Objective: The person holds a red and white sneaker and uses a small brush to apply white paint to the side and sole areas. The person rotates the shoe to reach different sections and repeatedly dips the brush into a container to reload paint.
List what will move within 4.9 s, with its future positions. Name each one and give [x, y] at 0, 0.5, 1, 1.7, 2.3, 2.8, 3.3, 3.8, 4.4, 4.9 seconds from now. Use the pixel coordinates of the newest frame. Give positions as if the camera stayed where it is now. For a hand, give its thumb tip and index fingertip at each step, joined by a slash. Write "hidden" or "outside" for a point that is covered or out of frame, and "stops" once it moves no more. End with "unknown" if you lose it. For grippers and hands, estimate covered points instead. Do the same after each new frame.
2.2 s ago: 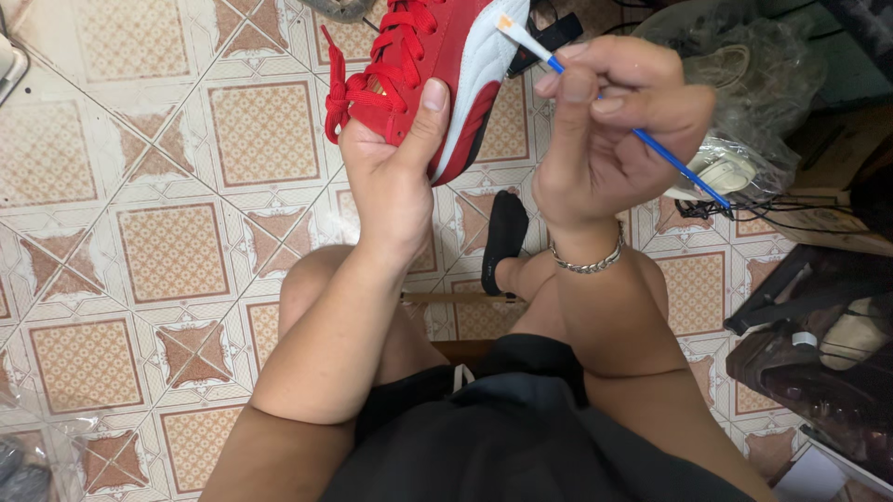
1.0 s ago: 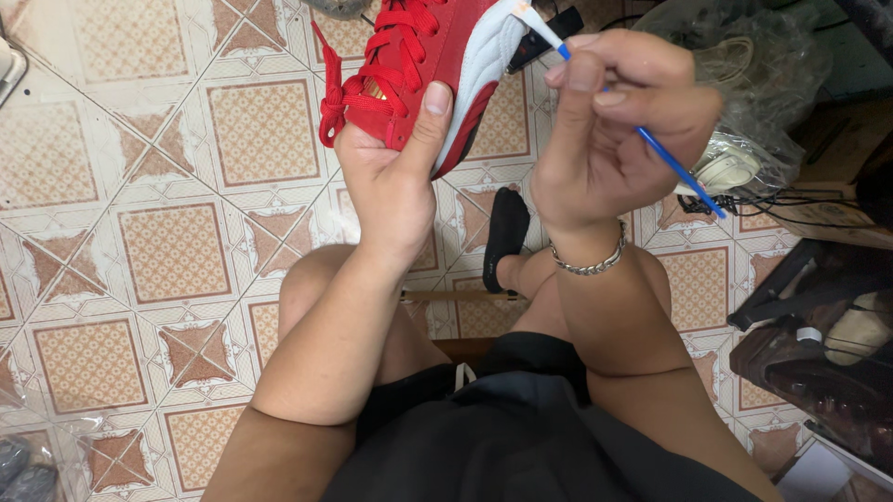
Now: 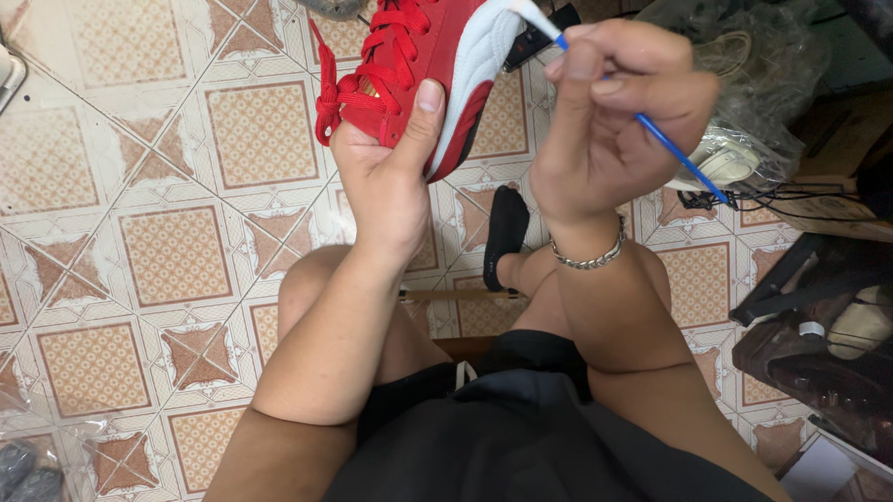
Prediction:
small blue paintbrush: [622, 100] [608, 114] [587, 127] [594, 126] [577, 130] [578, 136] [586, 128] [591, 120] [572, 133] [570, 140]
left hand: [429, 93]/[434, 72] [426, 95]/[424, 62] [420, 89]/[427, 70] [419, 90]/[422, 60] [424, 87]/[429, 71] [424, 86]/[428, 69] [419, 86]/[426, 70] [417, 89]/[419, 59] [426, 88]/[426, 71] [426, 88]/[426, 71]
right hand: [573, 56]/[613, 82] [560, 74]/[603, 97] [541, 87]/[577, 108] [539, 88]/[575, 111] [532, 86]/[555, 120] [523, 87]/[548, 121] [532, 86]/[560, 114] [539, 75]/[561, 110] [518, 88]/[545, 118] [510, 92]/[540, 123]

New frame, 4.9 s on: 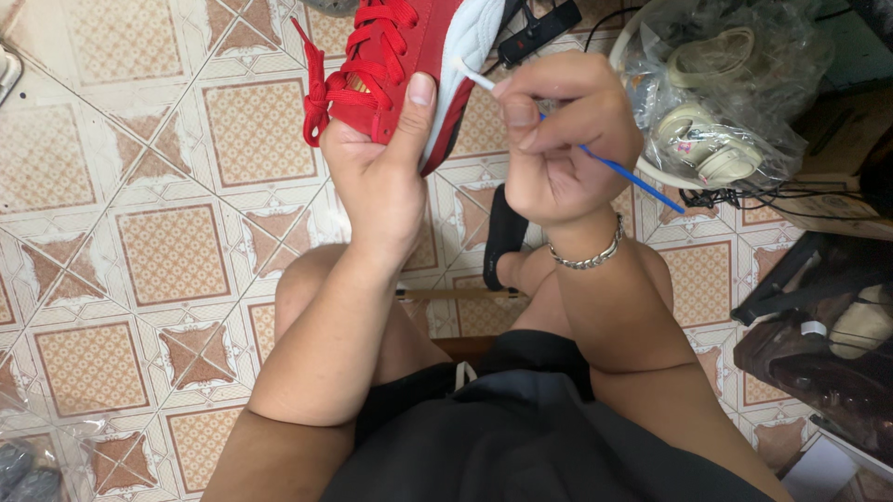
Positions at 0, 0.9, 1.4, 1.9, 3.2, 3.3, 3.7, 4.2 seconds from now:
red and white sneaker: [417, 61] [422, 64] [420, 66] [400, 58] [421, 186] [429, 215] [438, 220] [447, 218]
small blue paintbrush: [568, 137] [595, 103] [623, 85] [493, 78] [519, 96] [503, 116] [518, 118] [523, 112]
left hand: [422, 85]/[423, 68] [424, 89]/[428, 71] [406, 82]/[414, 63] [348, 86]/[401, 55] [363, 100]/[427, 98] [423, 127]/[452, 125] [471, 152]/[471, 158] [494, 137]/[515, 102]
right hand: [506, 89]/[537, 120] [527, 68]/[577, 83] [582, 63]/[623, 75] [413, 143]/[455, 25] [451, 164]/[476, 77] [451, 188]/[462, 114] [450, 181]/[478, 109] [463, 149]/[484, 94]

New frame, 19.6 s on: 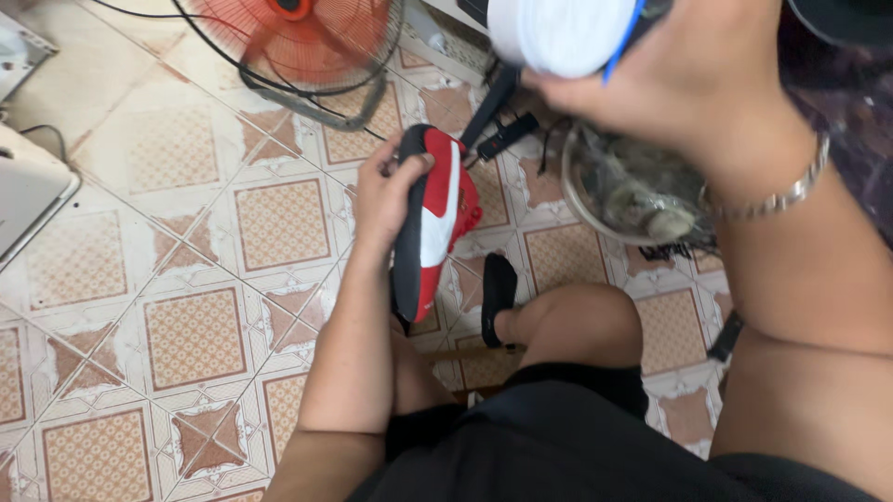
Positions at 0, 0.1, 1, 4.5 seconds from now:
red and white sneaker: [433, 216] [431, 227] [421, 234] [415, 223]
left hand: [424, 163]/[421, 137] [426, 166]/[422, 140] [428, 177]/[440, 160] [420, 168]/[434, 155]

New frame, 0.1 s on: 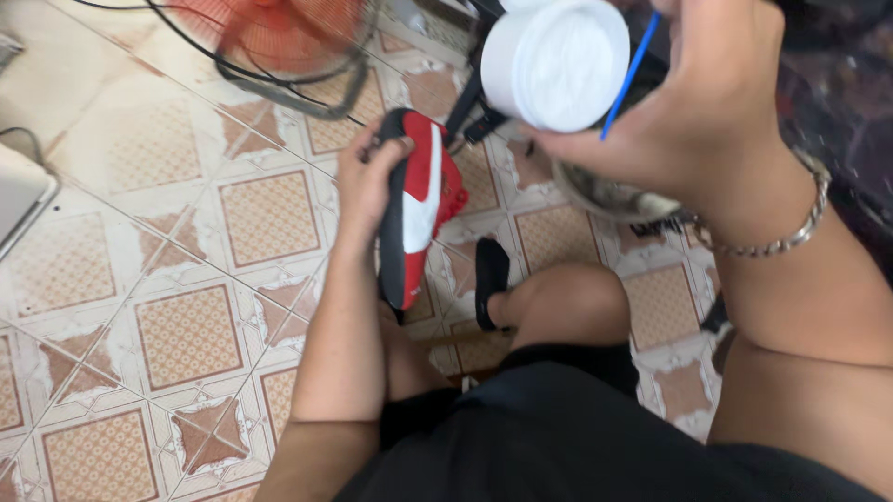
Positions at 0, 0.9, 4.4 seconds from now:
left hand: [404, 142]/[400, 115] [408, 155]/[420, 135] [399, 145]/[414, 131]

